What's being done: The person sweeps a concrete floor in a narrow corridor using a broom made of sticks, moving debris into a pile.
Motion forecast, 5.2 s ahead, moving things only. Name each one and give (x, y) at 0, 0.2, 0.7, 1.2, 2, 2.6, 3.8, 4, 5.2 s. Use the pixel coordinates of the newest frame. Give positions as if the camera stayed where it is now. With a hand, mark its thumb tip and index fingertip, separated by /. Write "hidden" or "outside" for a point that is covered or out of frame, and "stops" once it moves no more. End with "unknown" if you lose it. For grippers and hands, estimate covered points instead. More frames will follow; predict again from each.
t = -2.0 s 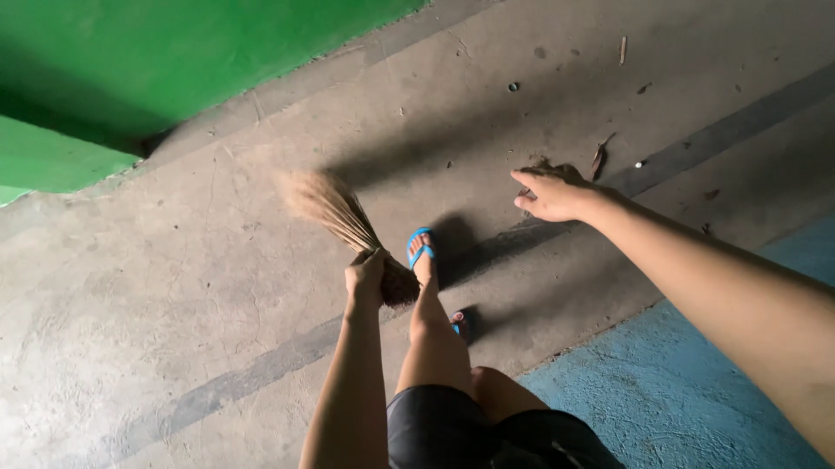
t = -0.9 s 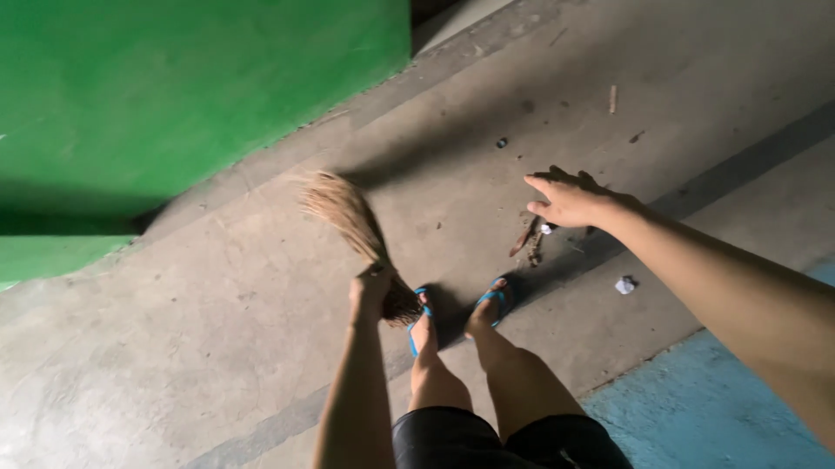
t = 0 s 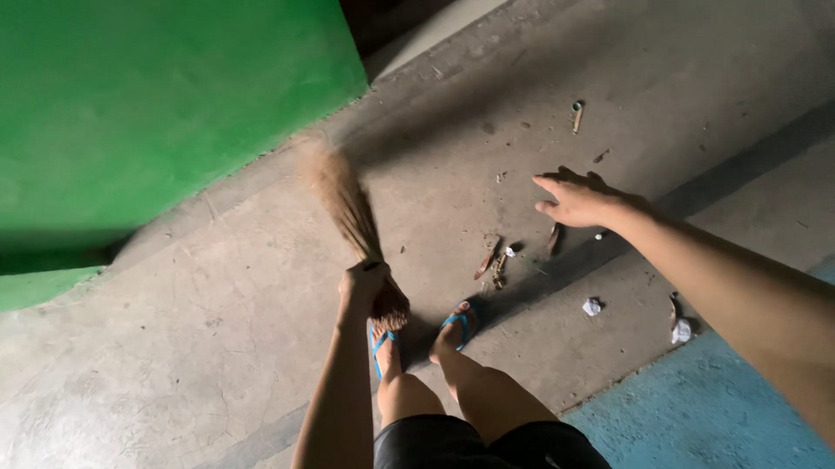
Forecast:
stick broom: (356, 228) (420, 239) (551, 218) (362, 314) (450, 322) (531, 337) (552, 233) (474, 202) (593, 93)
left hand: (389, 267)/(383, 263) (476, 278)/(462, 274) (535, 291)/(528, 274) (395, 353)/(390, 346) (463, 383)/(451, 361) (562, 375)/(564, 384) (531, 289)/(528, 274) (477, 260)/(471, 243) (586, 153)/(574, 142)
right hand: (539, 207)/(537, 175) (547, 208)/(547, 178) (566, 222)/(570, 189) (526, 298)/(534, 264) (573, 366)/(582, 329) (624, 378)/(629, 343) (615, 256)/(622, 223) (595, 225)/(602, 193) (704, 105)/(709, 81)

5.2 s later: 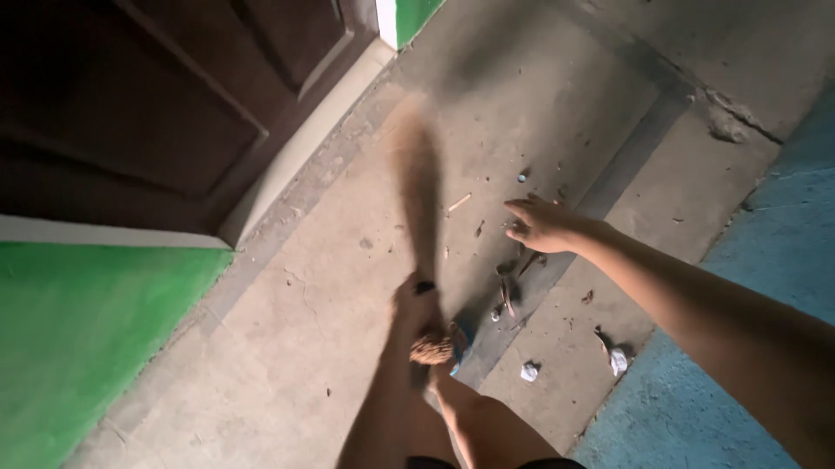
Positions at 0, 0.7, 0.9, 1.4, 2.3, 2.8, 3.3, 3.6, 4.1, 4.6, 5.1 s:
stick broom: (421, 228) (411, 184) (454, 143) (444, 121) (393, 145) (502, 206) (349, 275) (473, 273) (397, 266) (454, 295) (546, 239)
left hand: (436, 289)/(425, 275) (444, 214)/(439, 220) (452, 188)/(446, 183) (434, 157)/(428, 152) (395, 200)/(387, 192) (491, 256)/(483, 242) (382, 317)/(379, 316) (497, 331)/(483, 325) (428, 330)/(416, 321) (466, 319)/(462, 313) (512, 288)/(513, 267)
right hand: (507, 233)/(507, 201) (503, 188)/(507, 163) (506, 179)/(511, 159) (516, 153)/(521, 132) (537, 188)/(546, 166) (558, 243)/(565, 217) (573, 280)/(566, 245) (574, 299)/(570, 264) (553, 296)/(551, 263) (574, 308)/(575, 274) (612, 327)/(619, 294)

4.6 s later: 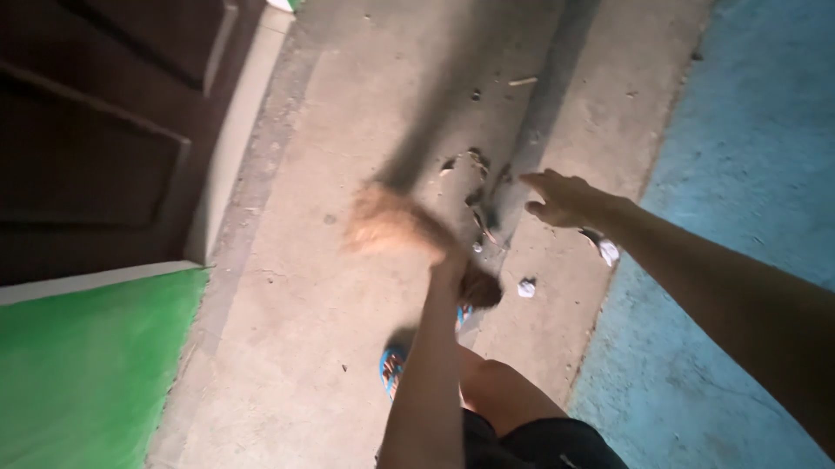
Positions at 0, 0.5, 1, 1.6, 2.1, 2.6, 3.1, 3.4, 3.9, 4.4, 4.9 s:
stick broom: (424, 238) (478, 148) (455, 232) (420, 116) (424, 219) (399, 336) (380, 112) (339, 206) (359, 58) (388, 212) (445, 136)
clump of dried leaves and twigs: (481, 219) (481, 219) (481, 219) (464, 83) (467, 60) stops
left hand: (442, 258)/(438, 254) (459, 207)/(458, 188) (391, 243)/(412, 237) (363, 141)/(362, 133) (392, 259)/(385, 265) (363, 348)/(382, 325) (321, 137)/(349, 111) (270, 195)/(313, 187) (307, 73)/(333, 66) (334, 208)/(367, 201) (401, 157)/(416, 150)
right hand: (530, 208)/(524, 176) (571, 213)/(572, 180) (525, 223)/(538, 194) (504, 266)/(525, 241) (501, 329)/(527, 308) (476, 367)/(502, 348) (446, 315)/(473, 298) (428, 265)/(454, 250) (424, 253)/(451, 238) (449, 280)/(477, 264) (495, 328)/(519, 312)

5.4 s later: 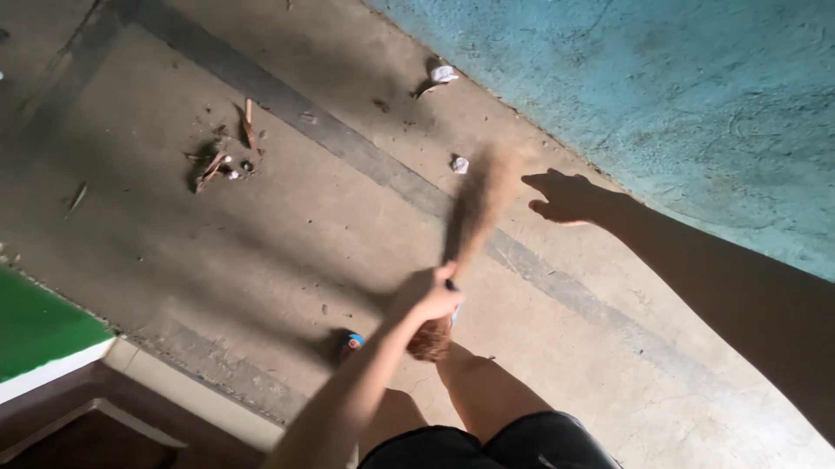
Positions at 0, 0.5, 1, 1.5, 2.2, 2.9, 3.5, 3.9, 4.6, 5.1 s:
stick broom: (465, 241) (372, 209) (450, 213) (450, 203) (556, 254) (440, 148) (541, 197) (431, 119) (342, 68) (377, 134)
round crumpled white paper ball: (459, 164) (358, 126) (286, 76) stops
oblong crumpled white paper: (444, 74) (444, 74) (444, 74) (444, 74) (444, 74) (366, 31) (177, 19) stops
left hand: (455, 294)/(451, 263) (393, 251)/(381, 233) (452, 269)/(445, 252) (451, 250)/(445, 250) (548, 291)/(548, 278) (474, 209)/(457, 192) (542, 235)/(536, 230) (439, 163)/(423, 157) (348, 109)/(336, 100) (367, 183)/(361, 162)
right hand: (533, 206)/(524, 177) (555, 207)/(547, 180) (560, 199)/(553, 172) (594, 208)/(586, 180) (626, 181)/(620, 154) (622, 164)/(620, 136) (635, 169)/(633, 142) (597, 142)/(592, 115) (529, 77)/(521, 56) (447, 33)/(438, 16)

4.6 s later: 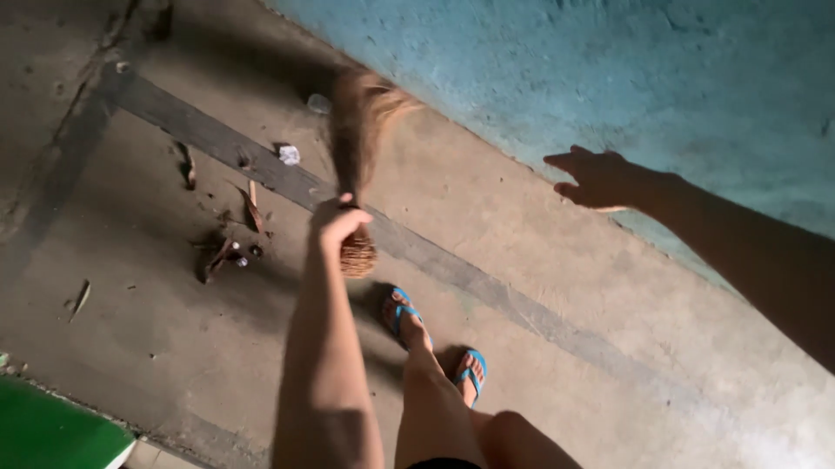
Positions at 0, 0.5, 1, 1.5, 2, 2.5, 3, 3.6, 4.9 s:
stick broom: (355, 169) (400, 249) (262, 216) (283, 216) (315, 188) (284, 176) (267, 124) (218, 122) (183, 172)
round crumpled white paper ball: (288, 155) (288, 155) (246, 159) (168, 174) stops
left hand: (365, 215)/(350, 200) (394, 309)/(383, 276) (278, 272)/(263, 250) (297, 279)/(293, 250) (327, 236)/(323, 229) (307, 226)/(300, 204) (269, 174)/(267, 172) (229, 176)/(223, 150) (188, 249)/(189, 237)
right hand: (561, 189)/(549, 159) (473, 152)/(459, 126) (429, 149)/(412, 123) (423, 118)/(405, 96) (442, 84)/(418, 65) (412, 65)/(385, 51) (366, 40)/(341, 27) (300, 21)/(281, 8) (238, 32)/(225, 22)

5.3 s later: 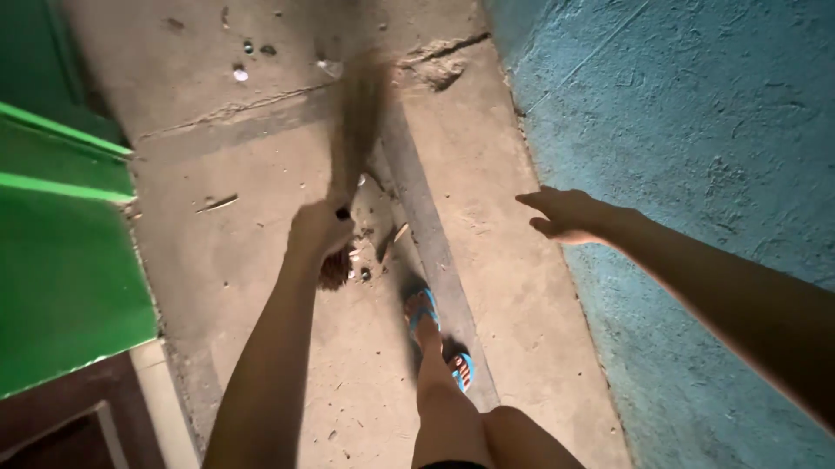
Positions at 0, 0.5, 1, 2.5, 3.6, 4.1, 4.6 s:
stick broom: (350, 163) (408, 345) (268, 222) (303, 380) (308, 380) (240, 249) (319, 253)
round crumpled white paper ball: (354, 174) (354, 174) (270, 141) (208, 77) stops
left hand: (347, 224)/(347, 202) (369, 391)/(381, 376) (263, 280)/(264, 267) (241, 429)/(264, 410) (253, 420)/(275, 412) (239, 308)/(243, 288) (296, 307)/(302, 290)
right hand: (529, 223)/(513, 194) (531, 287)/(516, 256) (475, 301)/(466, 268) (416, 318)/(410, 285) (409, 308)/(401, 275) (403, 277)/(393, 247) (431, 201)/(411, 177)

